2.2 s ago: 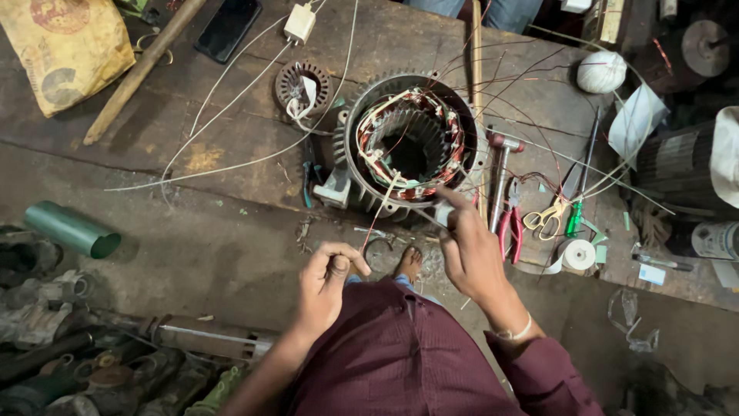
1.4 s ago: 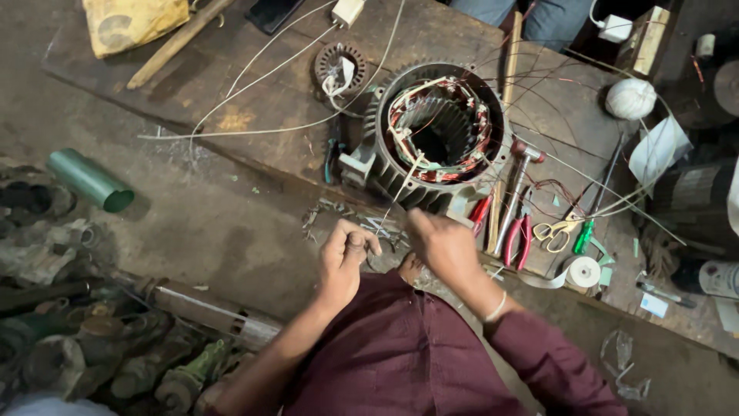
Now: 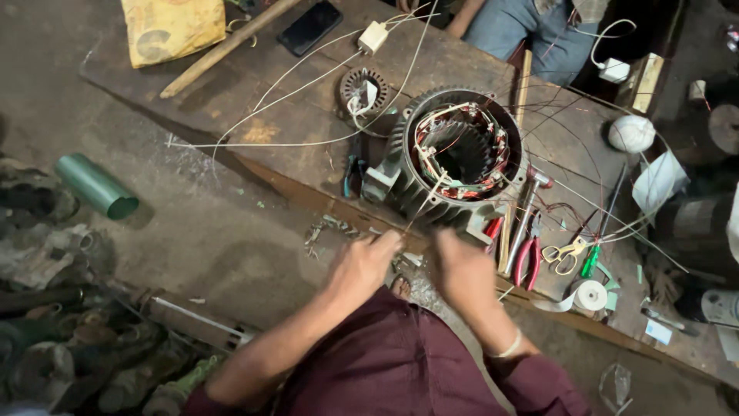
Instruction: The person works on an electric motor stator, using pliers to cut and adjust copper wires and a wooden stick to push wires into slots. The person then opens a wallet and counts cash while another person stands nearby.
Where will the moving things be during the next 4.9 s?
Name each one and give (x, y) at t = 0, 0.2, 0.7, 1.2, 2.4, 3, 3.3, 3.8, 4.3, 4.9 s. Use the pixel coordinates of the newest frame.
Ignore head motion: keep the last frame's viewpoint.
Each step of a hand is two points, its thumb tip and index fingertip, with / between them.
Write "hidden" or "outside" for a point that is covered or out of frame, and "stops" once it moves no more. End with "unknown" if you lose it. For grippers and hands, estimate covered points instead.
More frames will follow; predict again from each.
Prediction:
flat dark metal scraping blade: (423, 233) (422, 237) (405, 239) (448, 191) (398, 235) (414, 224) (421, 218) (416, 226) (404, 249) (432, 229)
left hand: (395, 245)/(396, 240) (387, 251)/(392, 243) (380, 254)/(392, 239) (401, 256)/(404, 252) (393, 262)/(391, 263) (374, 254)/(386, 242) (379, 259)/(386, 249) (411, 263)/(417, 267) (372, 258)/(386, 241) (371, 257)/(387, 242)
right hand: (435, 241)/(440, 237) (430, 241)/(437, 237) (423, 244)/(423, 235) (447, 228)/(458, 222) (412, 258)/(416, 246) (410, 253)/(421, 235) (418, 234)/(427, 229) (424, 246)/(431, 238) (415, 258)/(418, 242) (420, 247)/(421, 233)

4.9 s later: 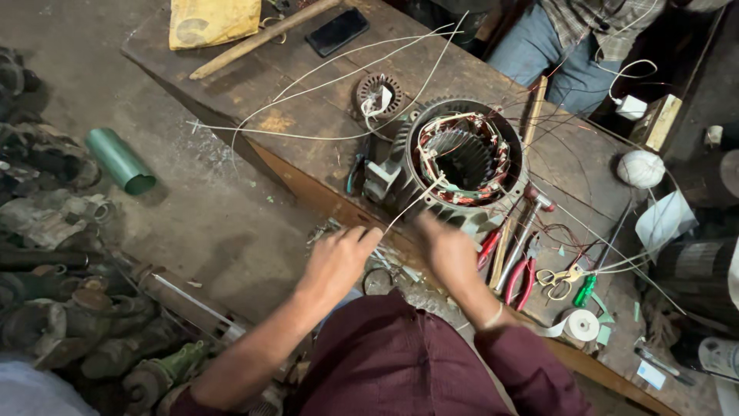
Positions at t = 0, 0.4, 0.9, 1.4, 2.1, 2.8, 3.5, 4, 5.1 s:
flat dark metal scraping blade: (420, 226) (440, 214) (431, 216) (422, 217) (384, 233) (437, 205) (385, 239) (429, 211) (435, 189)
left hand: (358, 247)/(374, 233) (382, 239)/(380, 233) (362, 244)/(374, 231) (386, 260)/(392, 248) (355, 243)/(373, 229) (381, 239)/(388, 235) (357, 243)/(373, 230) (376, 239)/(382, 232) (375, 243)/(380, 228)
right hand: (408, 244)/(411, 230) (437, 224)/(446, 222) (418, 238)/(411, 228) (418, 226)/(430, 229) (403, 242)/(399, 226) (430, 220)/(443, 222) (403, 250)/(400, 233) (427, 227)/(439, 229) (433, 219)/(444, 222)

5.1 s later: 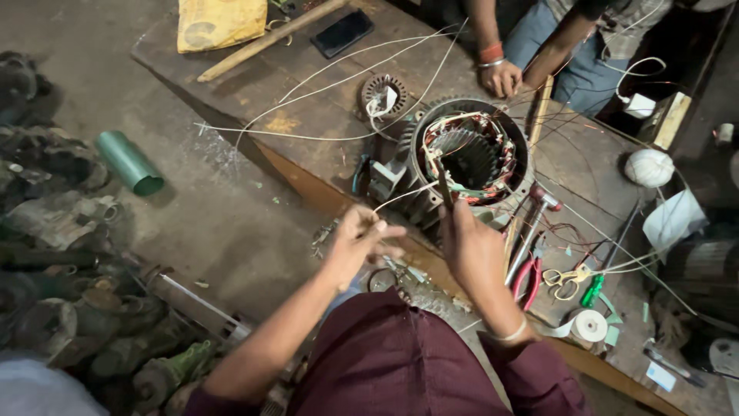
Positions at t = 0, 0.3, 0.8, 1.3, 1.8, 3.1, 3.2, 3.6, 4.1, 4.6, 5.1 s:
electric motor stator in grey finned housing: (465, 162) (465, 162) (465, 162) (458, 141) (452, 117) (451, 144) stops
flat dark metal scraping blade: (443, 186) hidden hidden hidden hidden (437, 217) (436, 221) (429, 240) (423, 238) (451, 205) (441, 224)
left hand: (382, 239)/(388, 225) (366, 239)/(380, 231) (353, 235)/(343, 217) (368, 152)/(356, 131) (358, 105)/(366, 101) (406, 209)/(413, 220) (403, 217)/(411, 226) (410, 227)/(416, 232) (411, 250)/(425, 247) (420, 237)/(428, 243) (390, 242)/(398, 236)
right hand: (440, 217)/(452, 220) (413, 232)/(416, 226) (431, 253)/(433, 250) (459, 255)/(472, 231) (415, 236)/(429, 217) (451, 246)/(460, 232) (437, 244)/(448, 236) (437, 239)/(446, 241) (431, 246)/(439, 240) (452, 234)/(464, 231) (431, 242)/(438, 231)

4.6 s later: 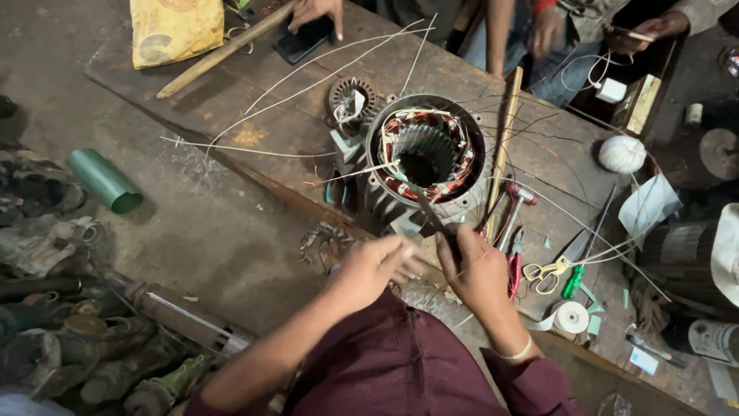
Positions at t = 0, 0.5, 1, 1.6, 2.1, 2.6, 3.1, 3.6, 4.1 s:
flat dark metal scraping blade: (432, 216) (425, 234) (403, 249) (402, 250) (398, 259) (409, 247) (405, 246) (388, 251) hidden
left hand: (403, 251)/(412, 256) (375, 258)/(383, 252) (399, 268)/(396, 276) (374, 261)/(375, 253) (373, 260)/(375, 255) (361, 250)/(373, 240) (362, 256)/(373, 246) (378, 272)/(381, 265) (365, 252)/(378, 241)
right hand: (435, 244)/(447, 241) (416, 253)/(422, 242) (417, 259)/(423, 254) (414, 257)/(424, 246) (406, 270)/(413, 258) (423, 250)/(422, 234) (412, 255)/(417, 246) (408, 265)/(406, 246) (417, 251)/(424, 244)

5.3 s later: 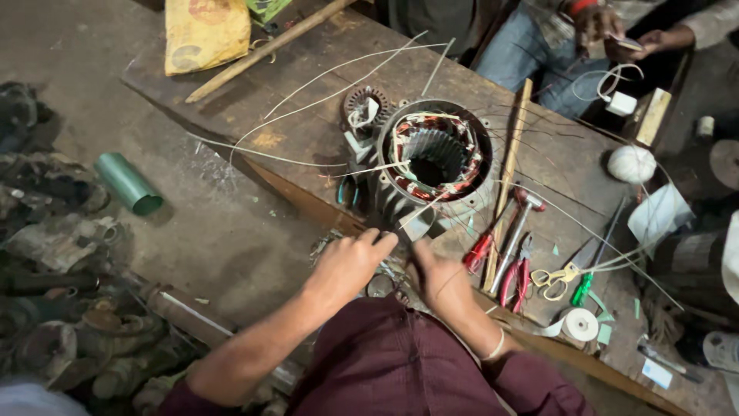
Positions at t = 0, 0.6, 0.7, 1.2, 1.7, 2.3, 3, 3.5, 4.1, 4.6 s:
flat dark metal scraping blade: (406, 242) (399, 239) (400, 239) (404, 236) (453, 207) (431, 223) (406, 240) (405, 245) (420, 221) (412, 248)
left hand: (370, 253)/(384, 239) (393, 259)/(396, 263) (394, 244)/(396, 243) (374, 243)/(382, 233) (396, 241)/(404, 244) (378, 252)/(382, 247) (377, 249)/(388, 242) (383, 258)/(385, 253) (374, 254)/(383, 247) (393, 275)/(397, 267)
right hand: (418, 254)/(424, 242) (416, 262)/(419, 247) (438, 244)/(443, 234) (417, 252)/(423, 238) (452, 235)/(462, 230) (418, 250)/(426, 239) (418, 251)/(423, 236) (410, 260)/(419, 248) (417, 254)/(429, 249) (425, 249)/(426, 246)

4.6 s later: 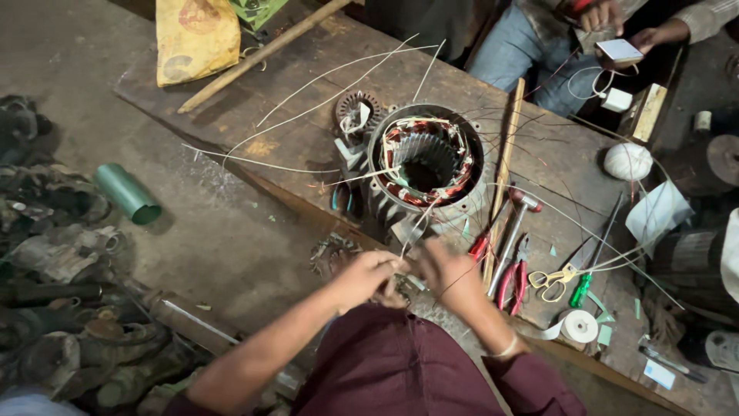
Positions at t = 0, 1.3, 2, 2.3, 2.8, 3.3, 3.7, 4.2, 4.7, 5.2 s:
electric motor stator in grey finned housing: (424, 168) (424, 168) (424, 168) (424, 168) (424, 168) (424, 168) (418, 148) (421, 162) (420, 148) (420, 148)
flat dark metal scraping blade: (409, 252) (402, 250) (429, 235) (416, 238) (395, 242) (483, 285) (527, 223) stops
left hand: (390, 280)/(395, 272) (365, 252)/(380, 238) (396, 281)/(400, 277) (382, 254)/(391, 250) (368, 256)/(371, 252) (320, 218)/(318, 200) (365, 190)/(358, 120) (375, 196)/(353, 149) (376, 207)/(369, 166) (422, 190)/(427, 177)
right hand: (422, 253)/(423, 251) (413, 253)/(422, 246) (428, 251)/(435, 247) (418, 259)/(428, 248) (399, 259)/(410, 251) (483, 292)/(484, 287) (483, 261)/(515, 250) (395, 263)/(465, 218) (450, 255)/(479, 223) (434, 225)/(430, 216)

